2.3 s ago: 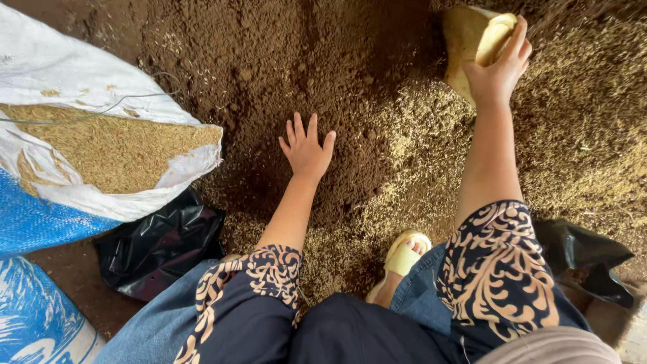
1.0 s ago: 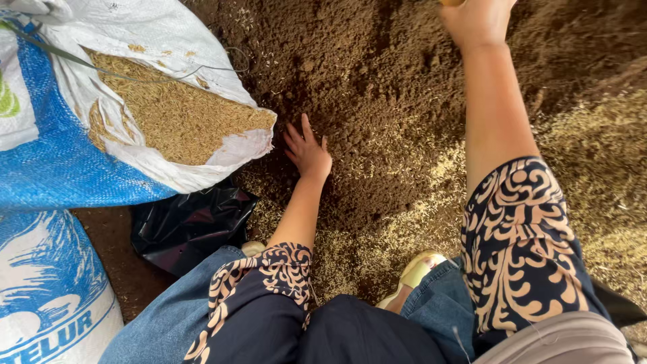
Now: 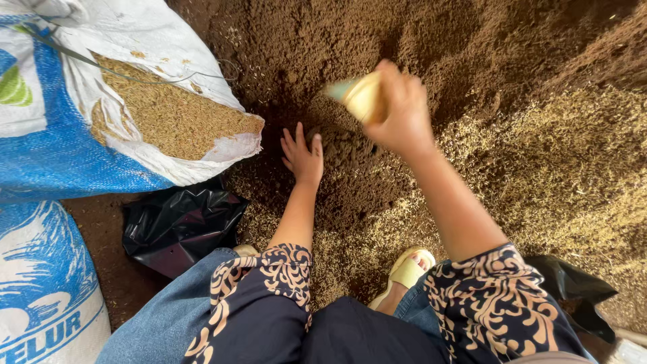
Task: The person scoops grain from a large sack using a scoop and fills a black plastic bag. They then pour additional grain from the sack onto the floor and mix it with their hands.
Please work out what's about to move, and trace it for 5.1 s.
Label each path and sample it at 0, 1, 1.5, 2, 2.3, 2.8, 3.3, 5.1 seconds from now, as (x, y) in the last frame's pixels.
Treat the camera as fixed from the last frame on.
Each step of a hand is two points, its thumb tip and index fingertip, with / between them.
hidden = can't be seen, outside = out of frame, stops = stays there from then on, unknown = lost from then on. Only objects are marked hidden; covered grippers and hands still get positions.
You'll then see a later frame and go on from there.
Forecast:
yellow plastic scoop: (362, 97) (375, 6) (370, 14) (365, 20) (335, 119) hidden hidden (295, 12)
left hand: (317, 136)/(300, 123) (319, 136)/(299, 124) (322, 136)/(296, 121) (322, 136)/(298, 121) (301, 125)/(279, 115) (340, 122)/(319, 105) (337, 119)/(316, 103) (289, 130)/(258, 120)
right hand: (374, 123)/(380, 71) (392, 38)/outside unknown

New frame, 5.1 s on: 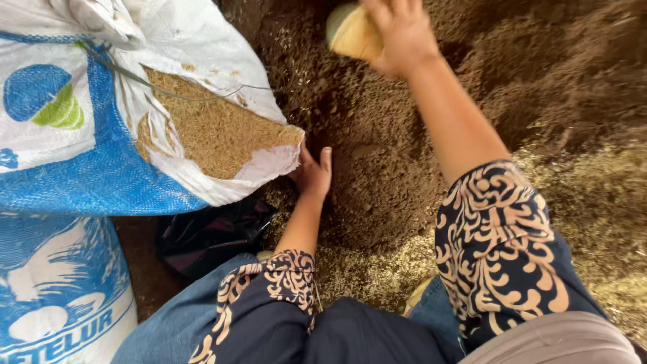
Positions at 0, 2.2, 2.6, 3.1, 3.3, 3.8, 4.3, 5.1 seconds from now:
yellow plastic scoop: (354, 32) hidden (417, 65) (386, 156) (404, 47) (383, 32) (363, 99) (447, 52)
left hand: (328, 145)/(297, 132) (327, 152)/(306, 137) (326, 150)/(307, 136) (325, 154)/(304, 142) (327, 155)/(302, 145) (326, 161)/(303, 146) (317, 158)/(303, 147) (318, 148)/(296, 141)
right hand: (373, 56)/outside (419, 50)/(431, 10) (417, 83)/(434, 27) (410, 170)/(402, 113) (410, 72)/(432, 17) (394, 29)/(395, 18) (396, 121)/(367, 66) (472, 58)/(493, 15)

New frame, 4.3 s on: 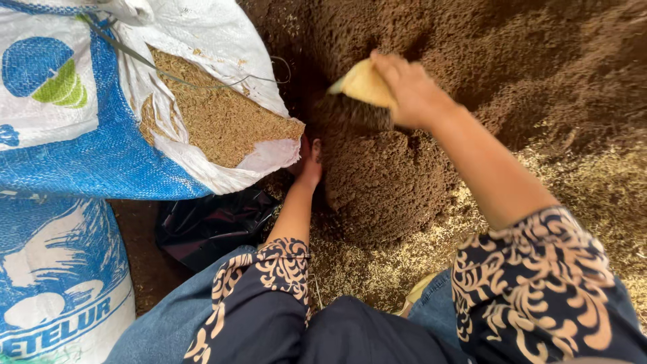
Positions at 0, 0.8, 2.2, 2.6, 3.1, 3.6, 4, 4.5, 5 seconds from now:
yellow plastic scoop: (366, 84) (454, 39) (399, 12) (374, 37) (379, 154) (308, 6) (257, 10) (350, 114) (434, 201)
left hand: (314, 143)/(299, 131) (316, 133)/(293, 125) (349, 135)/(303, 117) (349, 136)/(304, 114) (316, 143)/(300, 131) (324, 149)/(294, 135) (324, 152)/(294, 137) (322, 147)/(311, 141) (393, 206)/(363, 174)
right hand: (398, 109)/(372, 49) (480, 46)/(505, 1) (395, 16)/outside (395, 43)/(390, 1) (416, 165)/(382, 122) (339, 21)/outside (300, 22)/(292, 6) (388, 118)/(356, 78) (449, 201)/(449, 162)

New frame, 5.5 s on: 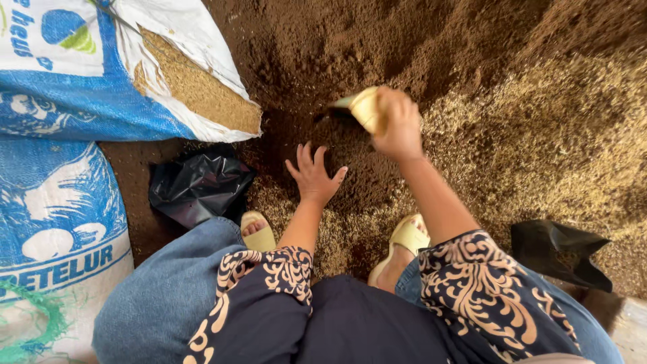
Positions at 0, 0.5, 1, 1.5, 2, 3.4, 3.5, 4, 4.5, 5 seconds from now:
yellow plastic scoop: (364, 108) (335, 108) (354, 83) (410, 73) (440, 106) (403, 101) stops
open blue and white sack of grain husks: (117, 63) (117, 63) (117, 63) (117, 63) (117, 63) (73, 62) (72, 63) (88, 70) (87, 70) (107, 68)
left hand: (344, 168)/(322, 146) (320, 177)/(323, 158) (323, 149)/(321, 128) (300, 138)/(297, 124) (302, 123)/(291, 114) (158, 127)/(168, 102) (157, 124)/(167, 102) (181, 126)/(188, 109) (190, 126)/(192, 112) (201, 123)/(201, 111)
right hand: (380, 127)/(377, 93) (350, 134)/(355, 99) (371, 103)/(386, 64) (417, 96)/(451, 71) (427, 94)/(460, 88) (209, 55)/(221, 26) (207, 56)/(219, 37) (243, 43)/(247, 42) (216, 78)/(202, 73) (174, 81)/(177, 74)

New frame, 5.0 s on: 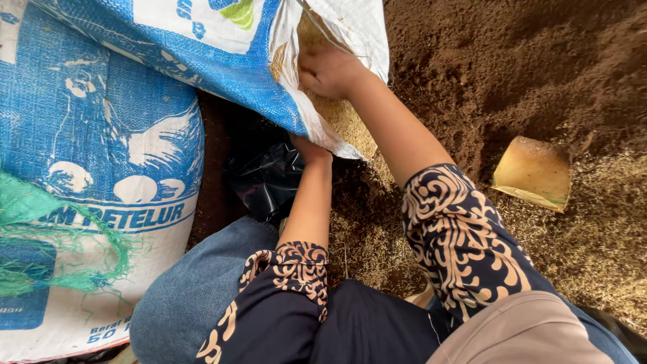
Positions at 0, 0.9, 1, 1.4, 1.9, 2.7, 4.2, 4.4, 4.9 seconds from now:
open blue and white sack of grain husks: (248, 49) (210, 29) (200, 25) (209, 24) (230, 24) (260, 68) (269, 77) (270, 77) (276, 65)
left hand: (297, 117)/(298, 105) (249, 100)/(236, 100) (255, 87)/(225, 102) (242, 87)/(235, 89) (255, 96)/(243, 91) (253, 138)/(269, 113) (311, 116)/(324, 111) (309, 119)/(322, 114) (353, 168)/(362, 170)
right hand: (300, 77)/(301, 69) (337, 67)/(346, 47) (321, 49)/(341, 19) (319, 1)/(328, 5) outside (367, 92)/(390, 68) (361, 119)/(366, 89) (367, 122)/(369, 103) (414, 119)/(415, 111)

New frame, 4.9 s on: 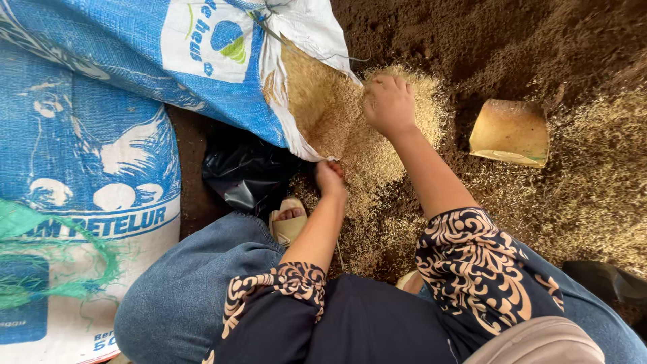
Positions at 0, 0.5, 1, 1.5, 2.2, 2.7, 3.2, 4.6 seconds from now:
left hand: (324, 157)/(333, 157) (330, 89)/(300, 67) (402, 116)/(381, 91) (340, 120)/(315, 99) (332, 98)/(298, 79) (399, 114)/(380, 89) (336, 103)/(313, 83) (379, 127)/(369, 98)
right hand: (369, 99)/(369, 91) (387, 109)/(390, 100) (413, 116)/(414, 107) (369, 141)/(370, 117) (395, 122)/(409, 104) (402, 120)/(410, 107) (397, 120)/(409, 107) (411, 109)/(421, 97)

